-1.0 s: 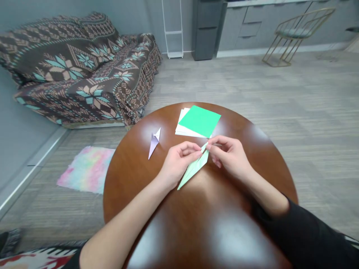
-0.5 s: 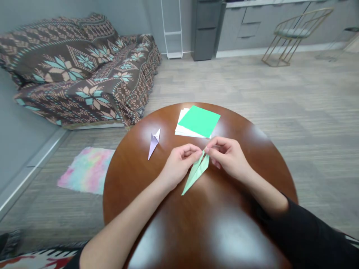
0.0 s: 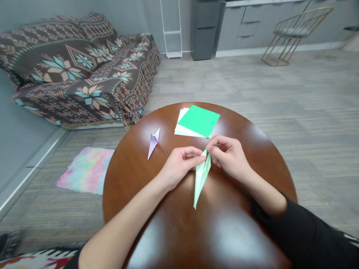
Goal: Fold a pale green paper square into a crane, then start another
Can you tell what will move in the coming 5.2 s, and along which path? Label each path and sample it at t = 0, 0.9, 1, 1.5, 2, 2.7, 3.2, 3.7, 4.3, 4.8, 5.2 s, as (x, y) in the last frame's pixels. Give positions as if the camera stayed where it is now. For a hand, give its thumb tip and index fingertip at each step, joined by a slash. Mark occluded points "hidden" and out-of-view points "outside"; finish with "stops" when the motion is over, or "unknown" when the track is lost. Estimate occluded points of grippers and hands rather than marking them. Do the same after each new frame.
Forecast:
pale green folded origami paper: (202, 173) (205, 150) (206, 150) (207, 147) (199, 130) (207, 139) (209, 140) (208, 140) (208, 139) (205, 141) (205, 142)
left hand: (209, 160)/(207, 159) (199, 150)/(198, 150) (202, 152)/(201, 152) (202, 150)/(199, 148) (186, 138)/(182, 137) (196, 146)/(194, 143) (197, 146)/(193, 146) (196, 146)/(193, 145) (197, 145)/(189, 136) (199, 147)/(196, 144) (201, 148)/(198, 146)
right hand: (208, 150)/(208, 152) (206, 156)/(206, 153) (205, 155)/(207, 155) (208, 152)/(209, 154) (204, 148)/(212, 134) (204, 145)/(206, 147) (204, 145)/(207, 148) (204, 145)/(208, 149) (202, 146)/(205, 148) (200, 148)/(202, 149) (201, 147)/(208, 151)

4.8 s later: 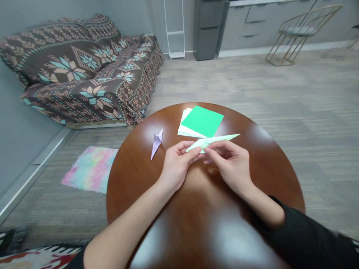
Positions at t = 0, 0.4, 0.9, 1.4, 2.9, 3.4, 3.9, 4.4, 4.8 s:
pale green folded origami paper: (210, 142) (210, 143) (209, 142) (211, 143) (218, 144) (214, 148) (214, 148) (219, 146) (222, 144)
left hand: (204, 148)/(200, 146) (206, 150)/(202, 148) (203, 148)/(199, 145) (205, 150)/(201, 149) (205, 150)/(195, 142) (203, 149)/(199, 153) (202, 147)/(197, 153) (185, 137)/(183, 141) (199, 147)/(196, 146)

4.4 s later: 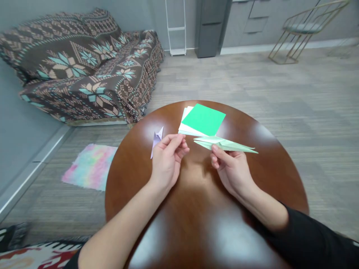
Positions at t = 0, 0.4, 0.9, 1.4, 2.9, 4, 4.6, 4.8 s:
pale green folded origami paper: (223, 145) (225, 144) (230, 151) (230, 150) (198, 171) (198, 175) (200, 176) (202, 176)
left hand: (186, 135)/(184, 140) (202, 146)/(198, 145) (207, 150)/(204, 150) (206, 149)/(202, 149) (213, 158)/(208, 156) (213, 157)/(207, 155) (214, 158)/(207, 157) (214, 159)/(210, 162)
right hand: (210, 146)/(215, 149) (213, 147)/(215, 150) (209, 150)/(213, 153) (209, 149)/(213, 151) (209, 154)/(210, 154) (210, 153)/(211, 157) stops

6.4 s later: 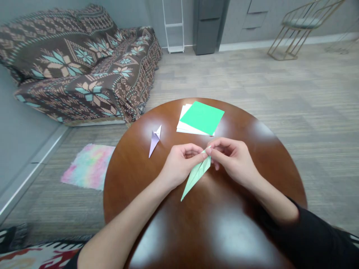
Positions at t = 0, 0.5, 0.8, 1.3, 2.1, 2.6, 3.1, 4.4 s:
pale green folded origami paper: (197, 172) (199, 168) (197, 167) (199, 163) (200, 169) (201, 172) (198, 168) (197, 168)
left hand: (213, 154)/(207, 158) (212, 155)/(206, 155) (213, 154)/(206, 154) (210, 152)/(204, 148) (211, 159)/(202, 155) (211, 161)/(204, 156) (210, 156)/(202, 156) (210, 157)/(200, 156)
right hand: (205, 151)/(208, 154) (207, 148)/(210, 151) (209, 145)/(210, 151) (208, 143)/(209, 150) (202, 152)/(207, 153) (203, 154)/(208, 155) (204, 154)/(208, 153) (204, 150)/(209, 156)

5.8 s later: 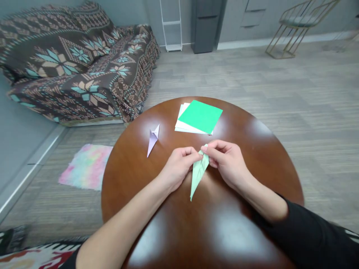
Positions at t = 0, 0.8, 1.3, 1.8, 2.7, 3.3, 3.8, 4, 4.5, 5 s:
pale green folded origami paper: (199, 169) (200, 159) (203, 152) (203, 152) (201, 160) (201, 156) (202, 148) (205, 148) (204, 158) (200, 162)
left hand: (207, 156)/(197, 163) (206, 150)/(199, 148) (205, 151)/(201, 147) (206, 151)/(200, 150) (204, 154)/(201, 159) (199, 148)/(211, 161) (209, 150)/(203, 154) (209, 152)/(205, 147) (208, 158)/(205, 156) (207, 155)/(206, 155)
right hand: (201, 148)/(206, 154) (203, 144)/(205, 150) (207, 141)/(210, 151) (205, 142)/(209, 152) (202, 147)/(205, 154) (207, 143)/(209, 150) (209, 140)/(207, 137) (206, 143)/(210, 144) (207, 154)/(205, 156) (213, 153)/(211, 159)

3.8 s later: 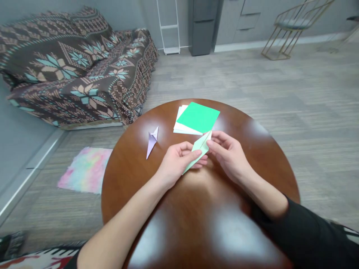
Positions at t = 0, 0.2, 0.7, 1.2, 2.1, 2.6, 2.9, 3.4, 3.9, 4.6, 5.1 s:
pale green folded origami paper: (200, 149) (202, 149) (201, 159) (198, 163) (199, 164) (201, 166) (200, 167) (200, 165) (200, 163) stops
left hand: (207, 151)/(201, 155) (207, 153)/(202, 148) (205, 159)/(203, 157) (205, 156)/(203, 155) (207, 155)/(204, 161) (206, 155)/(207, 161) (208, 157)/(206, 161) (208, 155)/(204, 158) (209, 155)/(206, 156) (207, 154)/(202, 157) (207, 154)/(205, 155)
right hand: (206, 142)/(204, 138) (204, 145)/(207, 145) (205, 155)/(202, 157) (211, 154)/(208, 160) (209, 156)/(206, 161) (204, 155)/(209, 147) (205, 147)/(208, 147) (203, 149)/(204, 150) (203, 148)/(207, 154) (205, 143)/(207, 146) (203, 146)/(206, 149)

